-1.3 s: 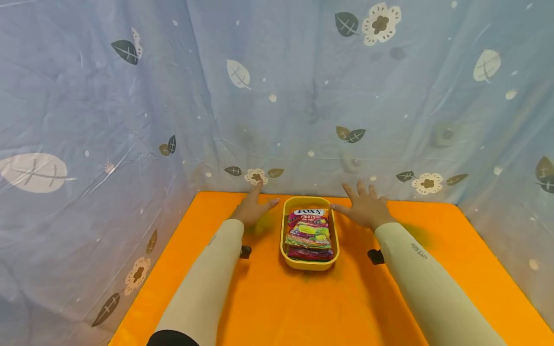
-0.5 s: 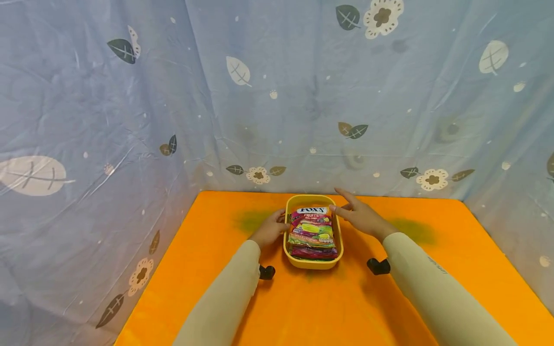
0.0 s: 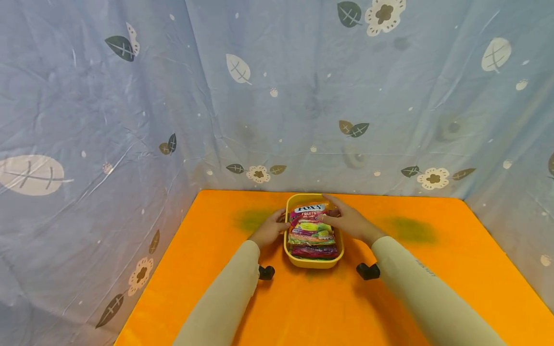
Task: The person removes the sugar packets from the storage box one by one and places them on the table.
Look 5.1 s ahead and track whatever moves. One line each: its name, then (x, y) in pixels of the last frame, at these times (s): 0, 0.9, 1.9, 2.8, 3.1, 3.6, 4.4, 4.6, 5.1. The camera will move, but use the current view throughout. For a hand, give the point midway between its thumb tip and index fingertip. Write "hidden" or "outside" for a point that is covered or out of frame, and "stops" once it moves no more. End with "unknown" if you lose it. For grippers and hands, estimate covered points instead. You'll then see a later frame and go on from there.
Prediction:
orange-red Fox's Fruits candy packet: (312, 223) (310, 218) (351, 203) (367, 217) (368, 221) stops
right hand: (323, 205) (315, 211) (359, 195) (377, 208) (378, 214) (389, 218) (400, 213) (394, 212) (375, 207)

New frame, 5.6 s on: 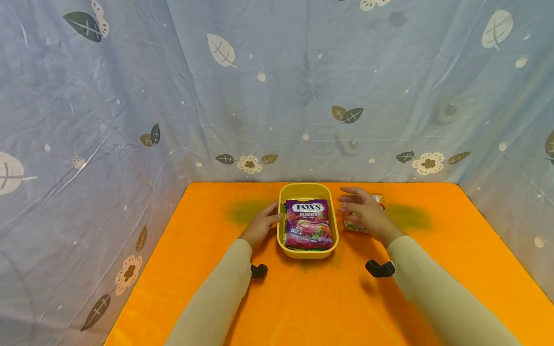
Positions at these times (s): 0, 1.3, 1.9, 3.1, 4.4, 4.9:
purple Fox's Berries candy packet: (308, 223) (305, 222) (303, 223) (304, 220) (348, 202) (366, 203)
right hand: (344, 195) (313, 204) (311, 207) (303, 210) (352, 189) (371, 188)

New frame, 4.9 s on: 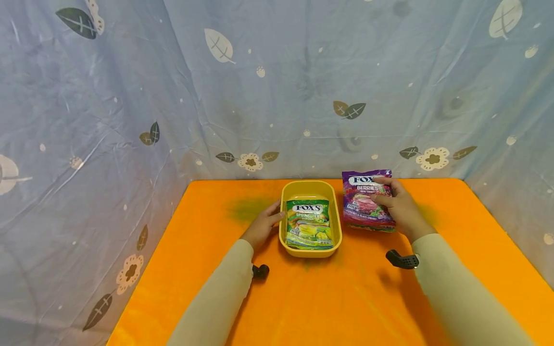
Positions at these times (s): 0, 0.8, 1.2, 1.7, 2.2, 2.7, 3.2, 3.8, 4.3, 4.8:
purple Fox's Berries candy packet: (369, 200) (395, 205) (407, 209) (410, 212) (415, 215) stops
right hand: (374, 185) (402, 191) (413, 196) (416, 200) (425, 204) (438, 202) (424, 193) (363, 190) (325, 201) (313, 204)

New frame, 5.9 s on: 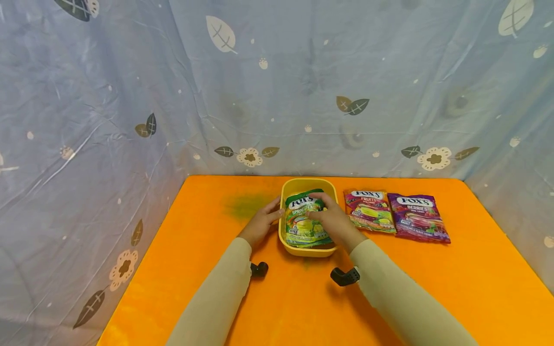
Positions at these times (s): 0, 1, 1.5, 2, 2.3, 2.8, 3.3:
green Fox's Spring Tea candy packet: (308, 218) (307, 216) (318, 203) (350, 202) (363, 208) (375, 222) hidden
right hand: (309, 203) (307, 209) (323, 195) (356, 192) (369, 198) (381, 212) unknown

